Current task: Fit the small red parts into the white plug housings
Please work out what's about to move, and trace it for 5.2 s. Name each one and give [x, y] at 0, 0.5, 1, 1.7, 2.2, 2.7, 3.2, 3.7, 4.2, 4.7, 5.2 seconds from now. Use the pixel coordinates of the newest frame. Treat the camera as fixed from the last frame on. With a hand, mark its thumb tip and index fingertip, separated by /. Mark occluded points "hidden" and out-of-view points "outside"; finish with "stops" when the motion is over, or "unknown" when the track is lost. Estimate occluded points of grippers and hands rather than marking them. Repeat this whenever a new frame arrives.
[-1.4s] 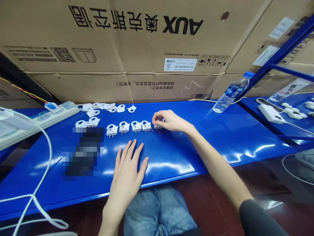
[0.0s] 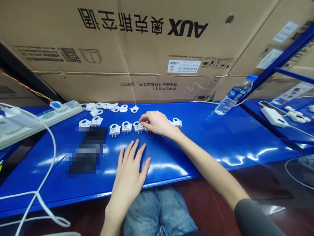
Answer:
right hand: [142, 122]/[140, 123] [136, 124]/[135, 126] [151, 127]/[149, 129] [126, 122]/[124, 123] [126, 121]/[124, 122] [153, 131]/[150, 133] [152, 127]/[148, 127] [123, 123]/[119, 124] [110, 126]/[109, 128] [143, 128]/[141, 129] [172, 138]/[166, 135]

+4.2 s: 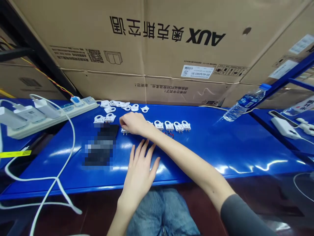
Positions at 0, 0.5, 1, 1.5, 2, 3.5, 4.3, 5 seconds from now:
white plug housing: [186, 126] [186, 126] [186, 126] [186, 126] [186, 126] [186, 126] [162, 149] [162, 149]
left hand: [157, 157]/[156, 145] [158, 157]/[156, 144] [159, 156]/[156, 143] [161, 157]/[157, 141] [162, 157]/[158, 142] [161, 158]/[156, 144] stops
right hand: [124, 123]/[122, 125] [155, 126]/[153, 128] [183, 139]/[177, 135] [165, 157]/[173, 138] [179, 148]/[180, 134] [182, 143]/[182, 129] [173, 155]/[166, 143] [179, 143]/[174, 130]

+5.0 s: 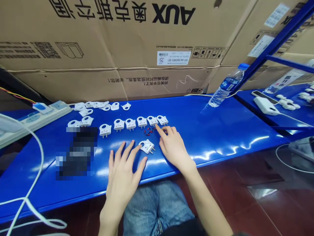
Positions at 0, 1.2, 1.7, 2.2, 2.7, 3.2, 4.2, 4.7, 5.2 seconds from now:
left hand: [145, 158]/[142, 146] [146, 154]/[143, 139] [147, 156]/[145, 140] [147, 157]/[145, 140] [148, 158]/[147, 141] [147, 157]/[146, 140] [149, 158]/[148, 141] stops
right hand: [162, 138]/[156, 126] [150, 144]/[148, 147] [149, 146]/[146, 147] [151, 145]/[147, 140] [151, 146]/[145, 144] [151, 149]/[147, 141] [153, 149]/[150, 150] stops

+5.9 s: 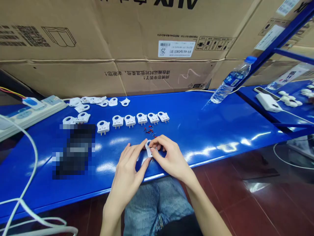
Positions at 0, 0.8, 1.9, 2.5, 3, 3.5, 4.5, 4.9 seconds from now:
white plug housing: [149, 149] [150, 149] [152, 149] [173, 114] stops
white plug housing: [163, 117] [163, 117] [163, 117] [163, 117] [163, 117] [162, 116] [148, 145] [148, 146]
left hand: [150, 158]/[149, 140] [150, 157]/[149, 141] [149, 156]/[147, 143] [148, 156]/[146, 142] [149, 156]/[146, 142] [149, 156]/[147, 142] [147, 155]/[147, 145] [147, 155]/[148, 150]
right hand: [153, 148]/[150, 149] [152, 149]/[148, 149] [154, 155]/[152, 154] [177, 118]/[176, 117] [174, 117]/[173, 117] [168, 120]/[165, 118] [156, 135]/[152, 135] [157, 136]/[156, 137]

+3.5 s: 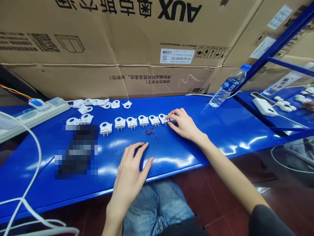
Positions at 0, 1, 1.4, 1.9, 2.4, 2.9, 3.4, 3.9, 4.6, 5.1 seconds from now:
white plug housing: [163, 119] [151, 145] [150, 147] [150, 148] [150, 148] [152, 147] [155, 146] [163, 118] stops
left hand: [151, 157]/[149, 143] [149, 156]/[148, 146] [149, 155]/[150, 151] [149, 155]/[146, 142] [149, 155]/[148, 143] [150, 155]/[148, 150] [149, 156]/[148, 149] [148, 156]/[148, 149] [148, 156]/[148, 149] [149, 156]/[147, 144]
right hand: [169, 122]/[166, 120] [158, 137]/[154, 136] [158, 138]/[157, 139] [150, 147]/[147, 148] [151, 145]/[147, 146] [156, 146]/[152, 144] [158, 152]/[156, 149] [166, 120]/[165, 119] [159, 125]/[156, 120] [157, 129]/[156, 122]

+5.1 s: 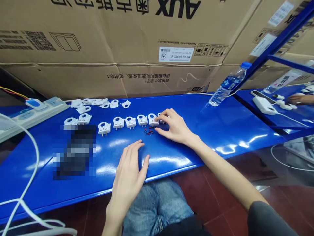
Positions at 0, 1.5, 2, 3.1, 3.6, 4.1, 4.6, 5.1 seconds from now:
white plug housing: [153, 119] [149, 147] stops
right hand: [156, 128]/[155, 121] [149, 142]/[148, 144] [148, 145]/[147, 145] [148, 143]/[149, 142] [153, 140]/[147, 141] [153, 144]/[148, 144] [153, 145]/[148, 144] [151, 146]/[145, 144]

